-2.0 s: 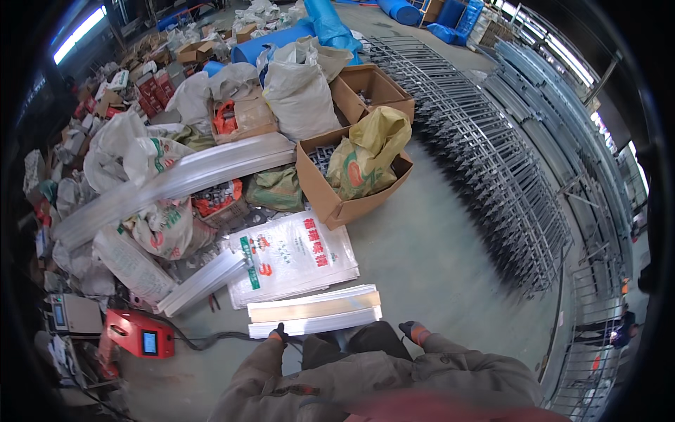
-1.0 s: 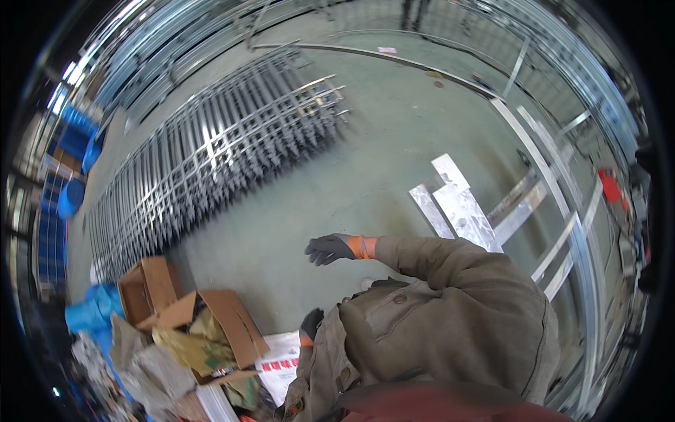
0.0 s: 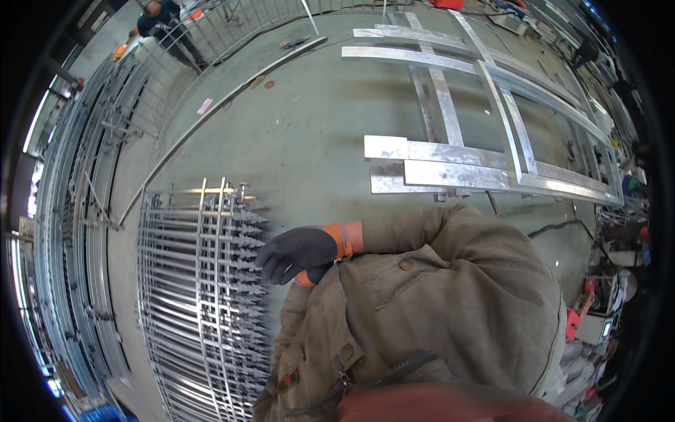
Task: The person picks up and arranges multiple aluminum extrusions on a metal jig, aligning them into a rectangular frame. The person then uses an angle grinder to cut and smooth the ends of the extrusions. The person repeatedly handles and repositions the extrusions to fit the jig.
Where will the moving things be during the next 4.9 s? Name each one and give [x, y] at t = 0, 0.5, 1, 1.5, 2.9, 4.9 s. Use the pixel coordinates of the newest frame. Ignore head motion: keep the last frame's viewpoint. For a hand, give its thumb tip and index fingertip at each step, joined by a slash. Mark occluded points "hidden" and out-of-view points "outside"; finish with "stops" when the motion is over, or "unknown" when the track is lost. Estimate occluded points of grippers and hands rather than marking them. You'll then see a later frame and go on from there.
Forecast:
left hand: [330, 261]/[331, 247] [297, 194]/[298, 182] [251, 202]/[250, 206] [239, 127]/[239, 129] [288, 55]/[289, 57] [371, 25]/[370, 29]
right hand: [276, 246]/[258, 262] [246, 135]/[241, 146] [280, 96]/[279, 106] [290, 58]/[290, 66] [338, 26]/[337, 33] [359, 36]/[355, 35]

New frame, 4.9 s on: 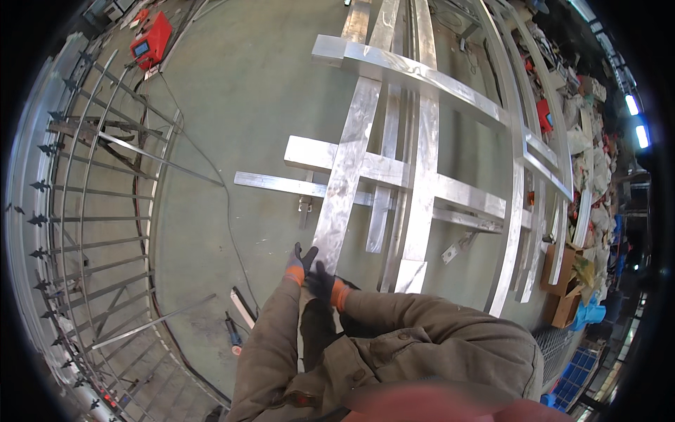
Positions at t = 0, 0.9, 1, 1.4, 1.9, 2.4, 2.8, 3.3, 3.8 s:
long aluminum rectangular tube: [360, 121] [340, 174] [339, 175] [330, 188] [291, 237] [288, 304] [299, 340] [323, 391] [340, 366]
left hand: [316, 250]/[298, 245] [288, 355]/[282, 351] [289, 360]/[283, 356] [295, 387]/[290, 384] [305, 420]/outside outside outside outside outside
right hand: [315, 269]/[303, 273] [354, 168]/[354, 182] [350, 171]/[348, 187] [334, 209]/[326, 222] [302, 252]/[292, 265] [291, 264]/[284, 278] [272, 286]/[266, 291] outside/[277, 421] [346, 388]/[326, 381]

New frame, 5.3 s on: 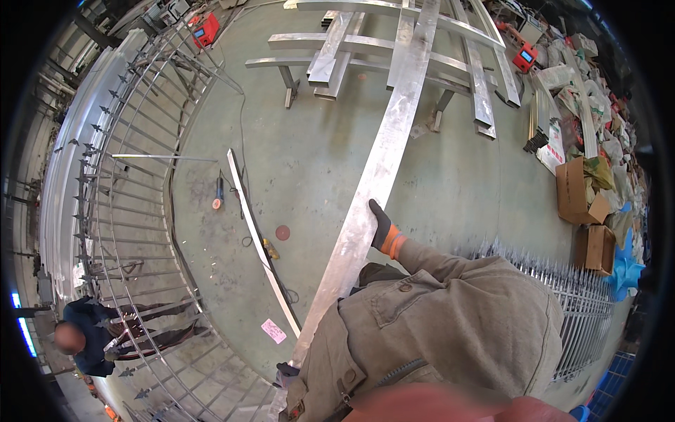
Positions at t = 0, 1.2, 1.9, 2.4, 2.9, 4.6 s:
long aluminum rectangular tube: [386, 158] [400, 258] [405, 260] [412, 246] [415, 240] [423, 188]
left hand: [281, 361]/[287, 364] [324, 421]/[311, 418] [337, 418]/[327, 417] [363, 402]/[345, 403] [378, 395]/[353, 392] [399, 318]/[373, 313]
right hand: [371, 200]/[352, 207] [383, 319]/[366, 326] [387, 321]/[376, 326] [398, 290]/[388, 296] [404, 274]/[393, 280] [391, 311]/[384, 304]

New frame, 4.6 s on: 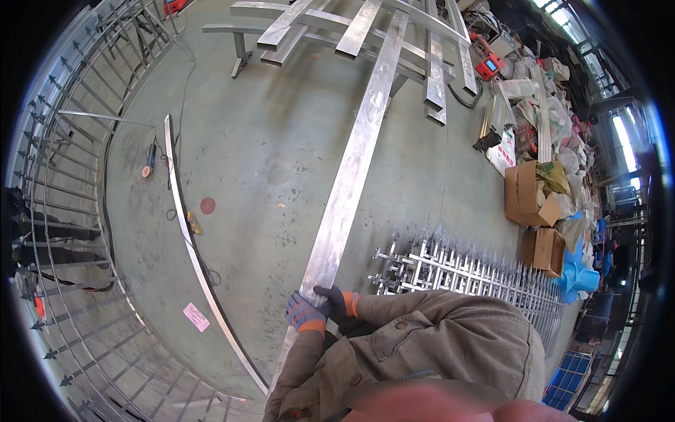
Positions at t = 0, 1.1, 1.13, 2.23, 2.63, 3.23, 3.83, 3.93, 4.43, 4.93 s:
long aluminum rectangular tube: [359, 153] [362, 138] [363, 136] [383, 75] [392, 46] [402, 26] [404, 20] [404, 19] stops
left hand: [327, 302]/[296, 294] [300, 341]/[300, 336] [302, 338]/[301, 335] [334, 216]/[337, 214] [350, 161]/[351, 164] [372, 117]/[374, 123] [385, 113]/[380, 111] [385, 112]/[379, 106] [378, 104]/[376, 100] [383, 85]/[382, 88]
right hand: [316, 292]/[308, 283] [354, 172]/[343, 180] [355, 169]/[344, 177] [340, 212]/[342, 207] [362, 152]/[362, 154] [379, 106]/[374, 112] [384, 93]/[385, 96] [384, 91]/[385, 93] [386, 83]/[388, 81] [395, 71]/[392, 79]

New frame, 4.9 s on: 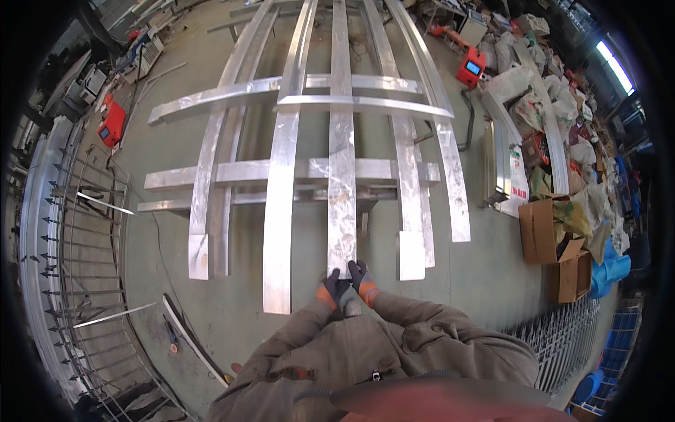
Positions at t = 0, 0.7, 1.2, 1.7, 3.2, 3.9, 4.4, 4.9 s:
long aluminum rectangular tube: [342, 118] [339, 113] [336, 109] [337, 112] [324, 85] stops
left hand: [342, 280]/[343, 276] [332, 254]/[337, 254] [332, 251]/[327, 254] [337, 252]/[326, 255] [387, 291]/[377, 290] [429, 247]/[420, 251] [450, 225]/[443, 228] [497, 193]/[488, 191]
right hand: [351, 262]/[352, 260] [345, 249]/[345, 245] [340, 238]/[346, 231] [340, 238]/[348, 226] [464, 323]/[458, 325] [495, 297]/[489, 303] [522, 234]/[515, 240] [523, 208]/[516, 213]

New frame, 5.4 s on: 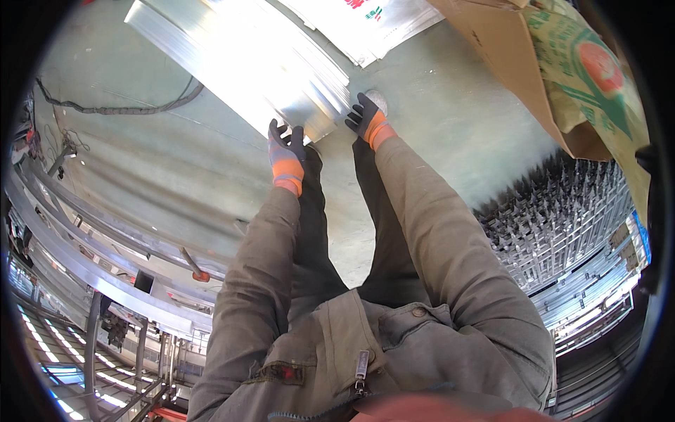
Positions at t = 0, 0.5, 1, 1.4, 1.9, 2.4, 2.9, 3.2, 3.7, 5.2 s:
stack of short aluminum slats: [264, 58] [262, 54] [271, 52] [268, 44] [200, 31] [71, 150] [32, 263] [54, 285] [70, 302] [64, 278]
left hand: [300, 128]/[276, 122] [305, 123]/[280, 116] [317, 122]/[283, 110] [328, 105]/[304, 90] [308, 98]/[289, 69] [220, 326]/[188, 221] [85, 351]/[70, 311] [77, 336]/[72, 315] [68, 316]/[66, 303] [62, 251]/[69, 247]
right hand: [360, 93]/[355, 101] [349, 91]/[338, 94] [348, 85]/[339, 91] [348, 84]/[339, 87] [350, 93]/[341, 70] [314, 182]/[308, 135] [86, 263]/[78, 239] [65, 271]/[66, 261] [52, 276]/[57, 268] [45, 252]/[47, 247]

